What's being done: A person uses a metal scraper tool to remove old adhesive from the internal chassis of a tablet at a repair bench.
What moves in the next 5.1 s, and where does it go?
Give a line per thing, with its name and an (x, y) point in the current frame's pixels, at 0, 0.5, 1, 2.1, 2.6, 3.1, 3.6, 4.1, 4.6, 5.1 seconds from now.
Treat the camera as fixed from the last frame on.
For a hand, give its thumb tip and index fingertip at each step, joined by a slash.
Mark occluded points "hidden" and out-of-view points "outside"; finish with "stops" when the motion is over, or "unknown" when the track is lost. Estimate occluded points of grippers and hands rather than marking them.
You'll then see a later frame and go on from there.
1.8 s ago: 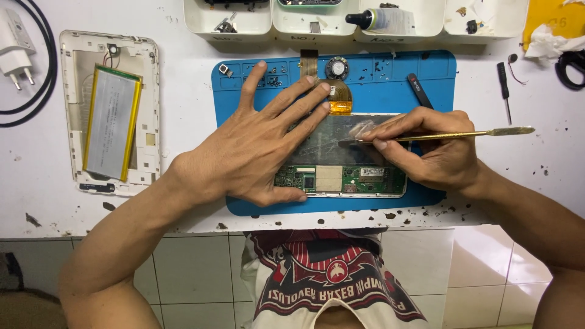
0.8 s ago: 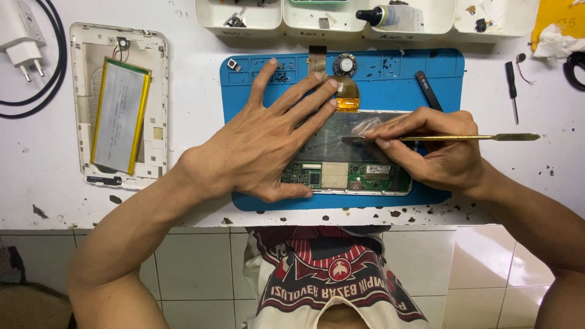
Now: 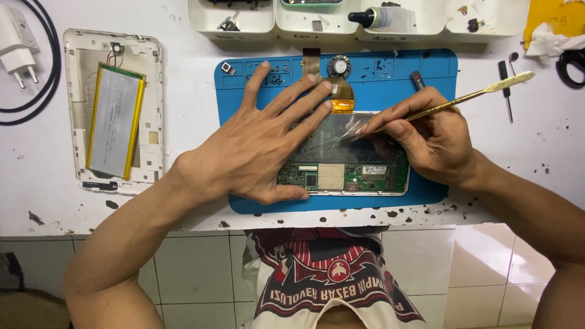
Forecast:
gold metal scraper tool: (438, 108) (436, 114) (436, 115) (435, 119) (437, 114) (436, 120) (436, 117) (437, 115) (438, 121) (436, 124)
right hand: (390, 126)/(391, 114) (384, 131)/(388, 123) (386, 132)/(388, 122) (384, 135)/(384, 124) (385, 130)/(385, 122) (385, 133)/(383, 124) (386, 132)/(384, 123) (388, 131)/(389, 123) (387, 136)/(386, 128) (386, 137)/(387, 129)

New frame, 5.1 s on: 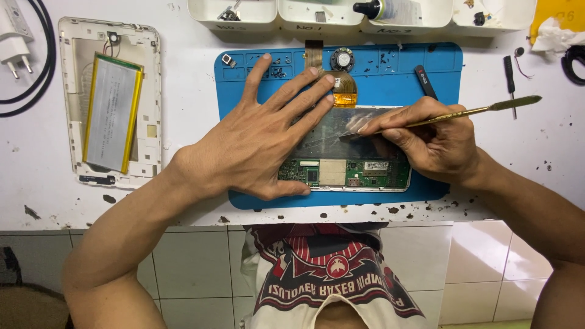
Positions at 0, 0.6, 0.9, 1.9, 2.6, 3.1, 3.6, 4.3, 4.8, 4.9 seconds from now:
gold metal scraper tool: (440, 119) (440, 115) (439, 116) (439, 121) (451, 97) (446, 115) (439, 130) (442, 130) (442, 134) (446, 128)
right hand: (388, 132)/(389, 124) (390, 131)/(390, 122) (390, 133)/(389, 123) (388, 135)/(387, 125) (410, 112)/(407, 99) (384, 136)/(393, 125) (378, 149)/(387, 137) (374, 143)/(378, 132) stops

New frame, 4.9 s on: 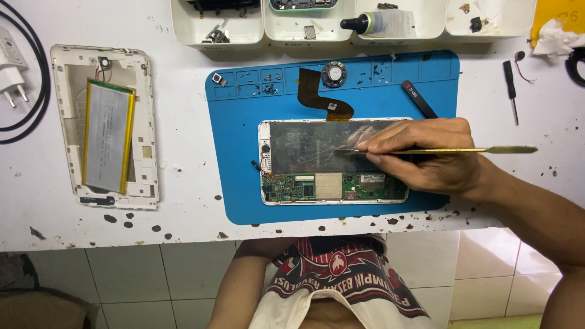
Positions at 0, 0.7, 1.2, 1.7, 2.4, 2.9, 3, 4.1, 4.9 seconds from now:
gold metal scraper tool: (436, 151) (430, 161) (440, 142) (429, 146) (423, 111) (425, 119) (424, 119) (424, 125) (426, 121)
left hand: (340, 252)/(355, 229) (355, 267)/(380, 239) (316, 279)/(343, 256) (272, 189)/(274, 148) (283, 215)/(303, 144) (282, 220)/(296, 141) stops
right hand: (368, 163)/(371, 152) (362, 165)/(366, 157) (378, 153)/(382, 140) (365, 159)/(372, 149) (368, 138)/(375, 117) (366, 143)/(376, 133) (365, 143)/(375, 133) (364, 146)/(378, 138) (365, 146)/(381, 137)

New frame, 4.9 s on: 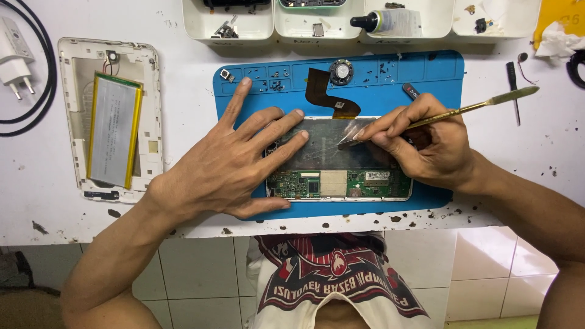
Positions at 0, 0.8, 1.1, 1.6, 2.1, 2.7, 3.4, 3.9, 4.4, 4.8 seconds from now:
gold metal scraper tool: (438, 117) (437, 121) (438, 120) (439, 130) (436, 130) (437, 131) (437, 136) (435, 137) (437, 129) (438, 132)

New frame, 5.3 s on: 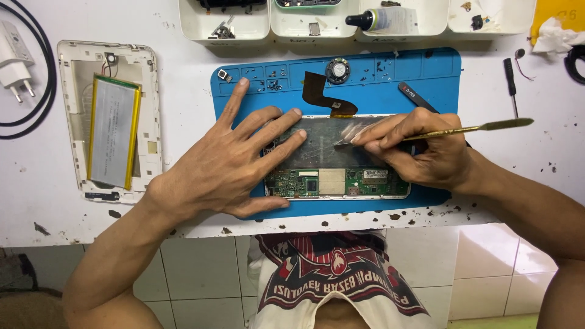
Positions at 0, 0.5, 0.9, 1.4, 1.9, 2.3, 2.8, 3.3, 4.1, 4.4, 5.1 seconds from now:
gold metal scraper tool: (433, 134) (433, 139) (434, 136) (434, 125) (435, 127) (432, 130) (432, 129) (433, 121) (433, 123) (433, 122) (431, 129)

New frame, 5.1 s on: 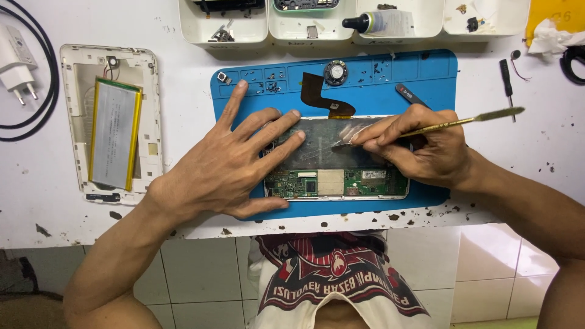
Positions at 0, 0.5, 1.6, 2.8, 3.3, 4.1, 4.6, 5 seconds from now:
left hand: (292, 210)/(303, 135) (292, 211)/(303, 135) (292, 211)/(302, 136) (271, 130)/(284, 119) (282, 196)/(292, 129) (276, 213)/(295, 126) stops

